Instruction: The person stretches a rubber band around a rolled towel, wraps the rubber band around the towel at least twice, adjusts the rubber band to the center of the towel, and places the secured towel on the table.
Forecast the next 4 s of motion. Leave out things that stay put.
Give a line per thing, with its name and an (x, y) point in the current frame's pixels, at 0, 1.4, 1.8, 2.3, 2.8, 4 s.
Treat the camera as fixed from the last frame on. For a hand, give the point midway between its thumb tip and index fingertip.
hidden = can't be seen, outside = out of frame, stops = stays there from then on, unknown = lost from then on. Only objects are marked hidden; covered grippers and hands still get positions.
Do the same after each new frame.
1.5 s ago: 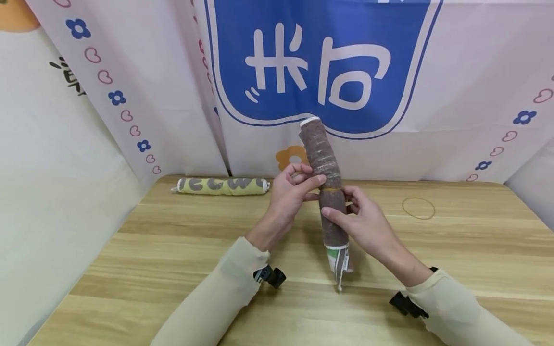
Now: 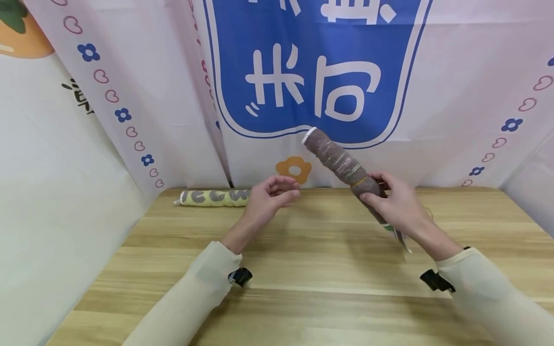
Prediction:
brown rolled towel with rubber band: (359, 182) (396, 167) (399, 169) (403, 173) (407, 177) (413, 186)
left hand: (289, 187) (257, 185) (252, 187) (248, 192) (250, 197) (253, 198)
right hand: (355, 185) (392, 169) (396, 171) (401, 174) (403, 177) (406, 186)

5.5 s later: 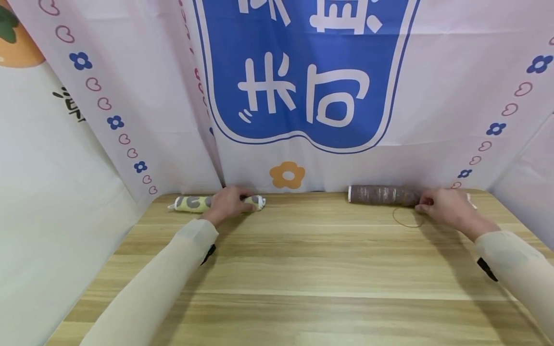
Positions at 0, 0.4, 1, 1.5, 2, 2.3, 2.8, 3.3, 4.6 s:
yellow and gray rolled towel: (217, 203) (217, 203) (216, 206) (228, 207) (249, 205) (260, 207) (273, 212) (281, 215) (294, 229)
yellow rubber band: (408, 216) (408, 216) (404, 214) (399, 211) (388, 199) (368, 194) (373, 196) (374, 208) (353, 219)
left hand: (247, 202) (247, 202) (246, 204) (257, 203) (271, 195) (282, 196) (295, 203) (304, 207) (323, 224)
right hand: (410, 207) (415, 216) (401, 211) (394, 197) (380, 185) (374, 183) (367, 185) (361, 189) (342, 204)

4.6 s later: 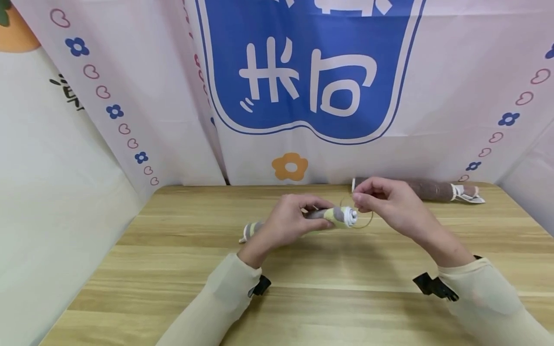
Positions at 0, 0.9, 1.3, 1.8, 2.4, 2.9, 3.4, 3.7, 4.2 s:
yellow rubber band: (357, 212) (342, 213) (332, 209) (330, 209) (325, 200) (332, 199) (330, 201) (326, 200) (340, 202)
left hand: (326, 218) (319, 207) (313, 201) (316, 194) (308, 191) (308, 192) (312, 194) (305, 186) (306, 188)
right hand: (346, 197) (331, 211) (325, 212) (321, 207) (331, 208) (335, 205) (333, 215) (327, 223) (324, 204)

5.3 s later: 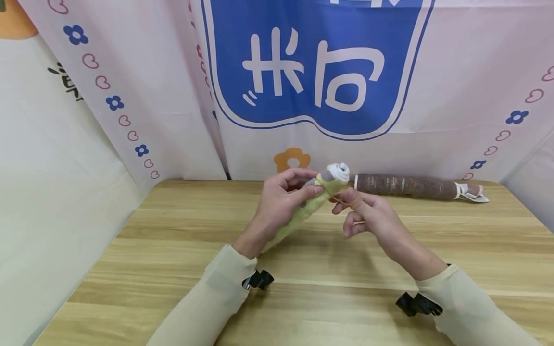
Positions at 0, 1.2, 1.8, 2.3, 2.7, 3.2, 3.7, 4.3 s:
yellow and gray rolled towel: (302, 211) (293, 218) (294, 219) (295, 216) (300, 213) (300, 208) (306, 214) (313, 218)
yellow rubber band: (336, 200) (336, 216) (333, 217) (332, 215) (333, 212) (334, 200) (332, 195) (332, 193)
left hand: (311, 183) (327, 209) (325, 209) (318, 202) (318, 197) (314, 189) (314, 185) (321, 188)
right hand: (329, 195) (320, 214) (321, 215) (324, 213) (327, 209) (340, 198) (337, 201) (331, 205)

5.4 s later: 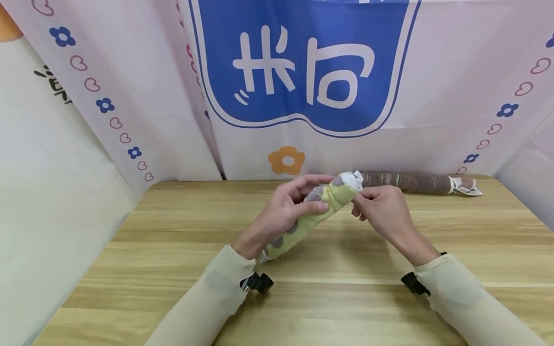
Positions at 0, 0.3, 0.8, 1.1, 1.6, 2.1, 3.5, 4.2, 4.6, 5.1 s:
yellow and gray rolled towel: (309, 216) (309, 215) (297, 211) (299, 213) (306, 220) (307, 221) (304, 214) (293, 209) (293, 211) (295, 215)
yellow rubber band: (332, 197) (331, 196) (325, 191) (327, 194) (331, 195) (337, 202) (327, 188) (328, 194) (336, 206) (335, 214)
left hand: (322, 192) (319, 190) (307, 178) (310, 181) (322, 195) (324, 195) (313, 180) (316, 190) (318, 203) (321, 207)
right hand: (345, 203) (344, 209) (324, 222) (321, 216) (330, 196) (329, 206) (328, 186) (329, 186) (323, 204) (320, 213)

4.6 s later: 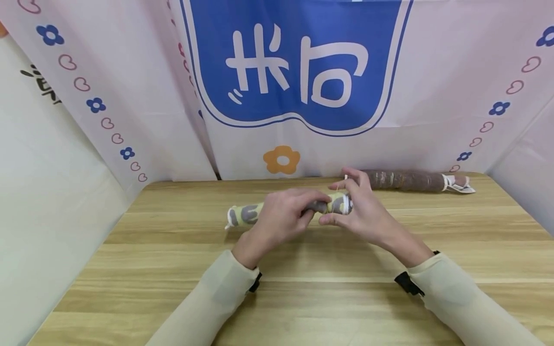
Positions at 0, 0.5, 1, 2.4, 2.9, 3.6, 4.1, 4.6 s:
yellow and gray rolled towel: (288, 210) (290, 215) (290, 212) (302, 221) (303, 222) (308, 229) (307, 231) (303, 228)
yellow rubber band: (331, 206) (330, 213) (329, 210) (318, 186) (316, 178) (325, 187) (328, 196) (323, 189)
left hand: (313, 203) (316, 207) (314, 197) (308, 182) (305, 177) (316, 185) (318, 191) (313, 186)
right hand: (318, 204) (315, 212) (318, 204) (319, 198) (319, 192) (321, 197) (324, 209) (320, 196)

